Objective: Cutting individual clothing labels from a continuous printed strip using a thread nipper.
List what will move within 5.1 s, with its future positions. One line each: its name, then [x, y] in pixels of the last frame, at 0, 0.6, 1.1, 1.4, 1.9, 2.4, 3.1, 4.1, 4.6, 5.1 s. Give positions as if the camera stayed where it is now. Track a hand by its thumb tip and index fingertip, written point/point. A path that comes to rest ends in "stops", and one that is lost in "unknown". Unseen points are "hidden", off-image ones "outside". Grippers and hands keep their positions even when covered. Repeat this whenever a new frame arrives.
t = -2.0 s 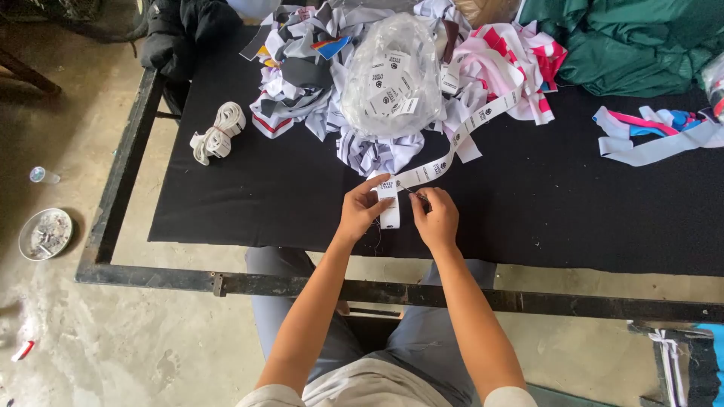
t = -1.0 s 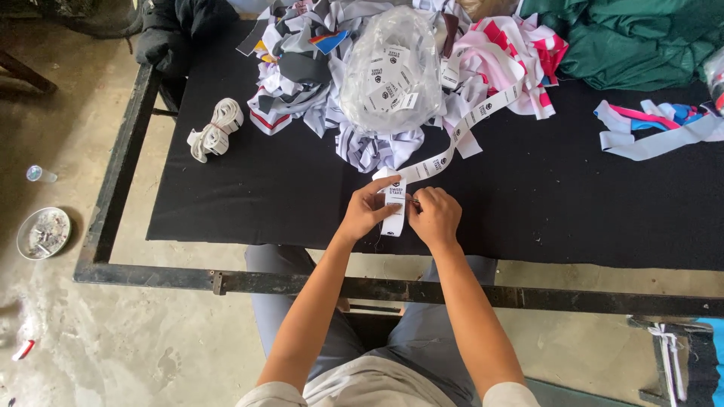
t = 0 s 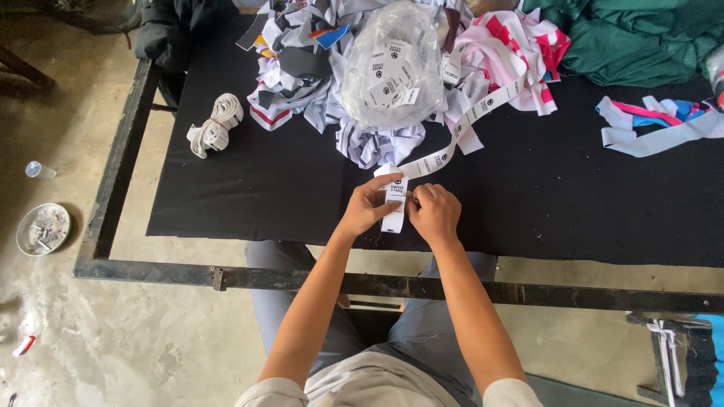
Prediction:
red and green thread nipper: [411, 197] [409, 196] [408, 196] [408, 196] [408, 195] [408, 195] [435, 181] [450, 184] stops
single cut white label: hidden hidden hidden hidden hidden hidden [392, 207] [390, 203] [407, 190] [397, 69]
left hand: [401, 207]/[404, 178] [400, 207]/[403, 177] [399, 206]/[402, 176] [397, 206]/[400, 178] [398, 207]/[399, 176] [397, 207]/[399, 178] [395, 197]/[390, 166] [392, 185]/[384, 170] [385, 183]/[379, 170] [384, 187]/[382, 177]
right hand: [414, 198]/[417, 202] [412, 198]/[416, 201] [410, 199]/[416, 201] [410, 199]/[416, 201] [410, 199]/[416, 200] [408, 197]/[414, 202] [437, 181]/[440, 185] [398, 200]/[407, 172] [414, 182]/[414, 177] [408, 69]/[406, 63]

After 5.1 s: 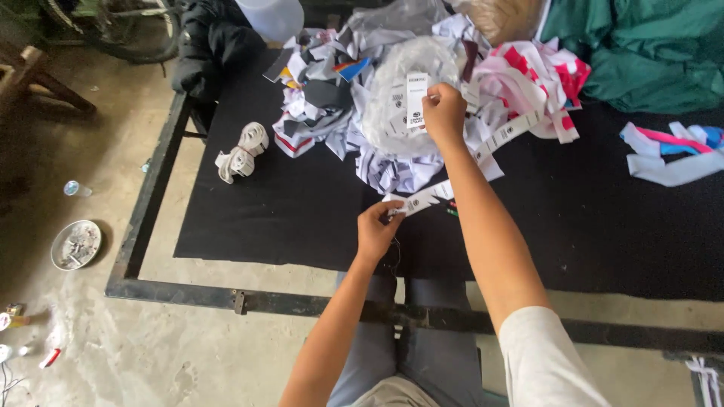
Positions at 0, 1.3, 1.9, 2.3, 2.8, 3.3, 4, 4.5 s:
long white printed label strip: [441, 190] [461, 187] [463, 187] [462, 187] [458, 186] [449, 180] [443, 190] [408, 179]
single cut white label: [416, 101] [474, 104] stops
left hand: [403, 216]/[401, 205] [412, 219]/[417, 207] [403, 216]/[404, 195] [412, 222]/[413, 196] [406, 227]/[415, 208] [398, 218]/[399, 198] [410, 218]/[403, 200] [368, 199]/[363, 188]
right hand: [427, 101]/[425, 96] [423, 227]/[419, 204] [430, 223]/[421, 204] [434, 221]/[425, 203] [466, 217]/[475, 190] [452, 218]/[433, 211] [412, 242]/[406, 246] [415, 238]/[423, 253]

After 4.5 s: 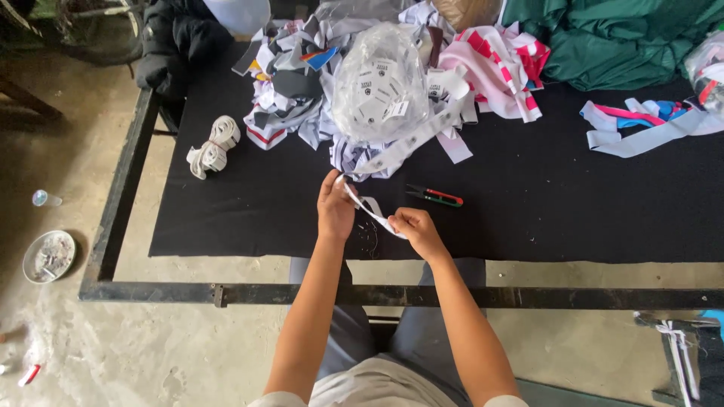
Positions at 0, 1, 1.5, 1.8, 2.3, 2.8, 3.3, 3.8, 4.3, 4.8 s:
long white printed label strip: [379, 162] [399, 188] [418, 211] [403, 192] [382, 201] [363, 206] [403, 221] [402, 222] [382, 212] [367, 205]
left hand: [342, 184]/[336, 173] [393, 213]/[386, 184] [400, 228]/[405, 203] [386, 204]/[394, 185] [356, 192]/[370, 172] [306, 185]/[317, 169] [373, 194]/[372, 171] [405, 227]/[400, 187] [379, 194]/[369, 172] [366, 188]/[351, 172]
right hand: [388, 218]/[397, 232] [398, 208]/[388, 189] [427, 198]/[428, 177] [400, 208]/[389, 203] [385, 225]/[380, 236] [382, 227]/[382, 242] [404, 210]/[400, 183] [405, 205]/[416, 171] [389, 223]/[403, 178] [375, 234]/[371, 239]

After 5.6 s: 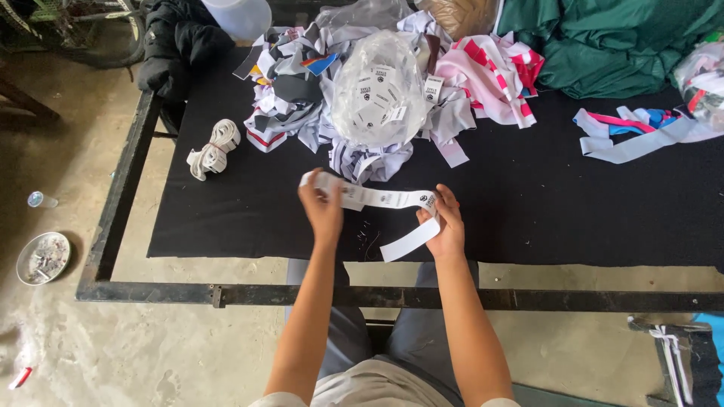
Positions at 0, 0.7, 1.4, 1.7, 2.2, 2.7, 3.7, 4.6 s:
long white printed label strip: [382, 199] [387, 202] [392, 204] [382, 207] [382, 213] [382, 205] [334, 215] [326, 215]
left hand: [338, 185]/[318, 170] [369, 191]/[355, 191] [379, 204]/[378, 190] [392, 209]/[387, 181] [399, 214]/[396, 207] [364, 192]/[355, 184] [410, 224]/[400, 184] [371, 193]/[362, 176]
right hand: [436, 200]/[438, 188] [432, 198]/[436, 187] [422, 204]/[427, 190] [410, 209]/[414, 194] [399, 216]/[401, 202] [433, 200]/[434, 193] [411, 214]/[417, 195] [392, 228]/[381, 202]

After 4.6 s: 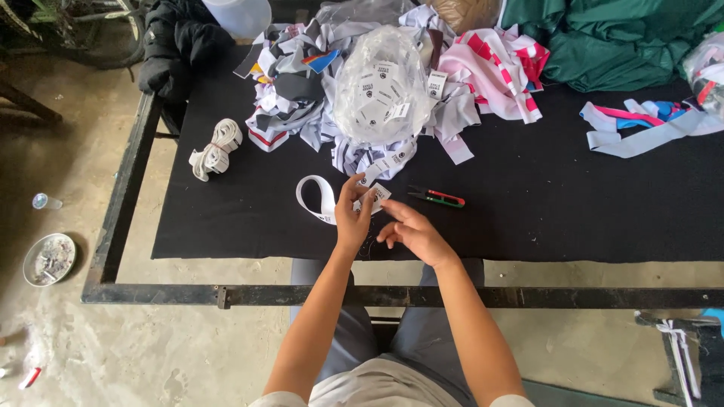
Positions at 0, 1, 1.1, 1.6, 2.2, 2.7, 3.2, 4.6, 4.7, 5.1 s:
red and green thread nipper: [439, 197] [439, 197] [439, 197] [436, 197] [431, 199] [410, 199] [409, 204] [426, 191] [425, 192] [429, 203]
left hand: [373, 192]/[364, 175] [387, 200]/[380, 180] [395, 207]/[382, 175] [393, 205]/[385, 183] [390, 203]/[385, 191] [383, 197]/[385, 197] [386, 196]/[390, 200] [386, 200]/[392, 201] [388, 200]/[393, 200] [397, 209]/[396, 192]
right hand: [395, 227]/[384, 201] [423, 202]/[419, 177] [413, 209]/[403, 192] [435, 201]/[444, 185] [425, 202]/[432, 189] [409, 204]/[407, 194] [409, 205]/[406, 200] [428, 197]/[417, 195] [419, 200]/[411, 195] [410, 205]/[407, 205]

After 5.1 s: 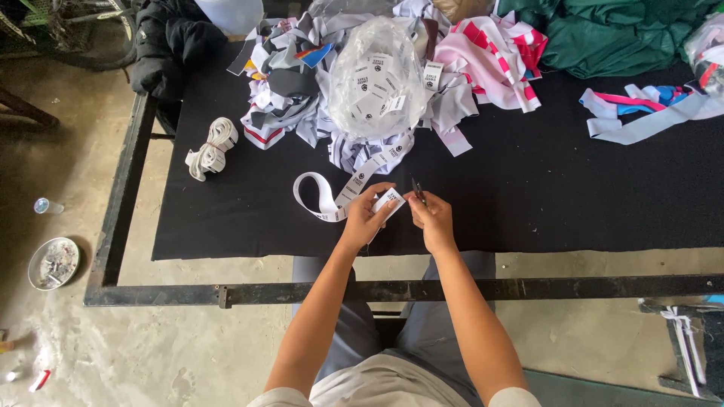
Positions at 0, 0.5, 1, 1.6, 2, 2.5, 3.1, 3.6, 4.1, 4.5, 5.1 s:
long white printed label strip: [329, 214] [328, 212] [308, 215] [314, 207] [316, 206] [317, 205] [314, 208] [312, 210] [315, 205] [316, 205] [308, 212]
red and green thread nipper: [420, 194] [452, 188] [452, 187] [420, 199] [422, 199] [429, 197] [458, 194] [468, 195] [464, 199] [397, 219] [416, 208]
left hand: [394, 202]/[392, 186] [387, 204]/[377, 179] [367, 185]/[348, 165] [402, 212]/[395, 186] [405, 212]/[398, 189] [408, 213]/[393, 204] [386, 193]/[377, 195] [360, 185]/[361, 183] [384, 196]/[383, 195] [389, 210]/[390, 204] [352, 189]/[356, 181]
right hand: [408, 198]/[404, 198] [429, 189]/[432, 190] [429, 189]/[432, 188] [402, 200]/[406, 199] [405, 199]/[408, 198] [414, 194]/[417, 192] [443, 188]/[446, 189] [450, 187]/[453, 188] [449, 190]/[471, 174] [394, 209]/[395, 194] [418, 196]/[414, 192]

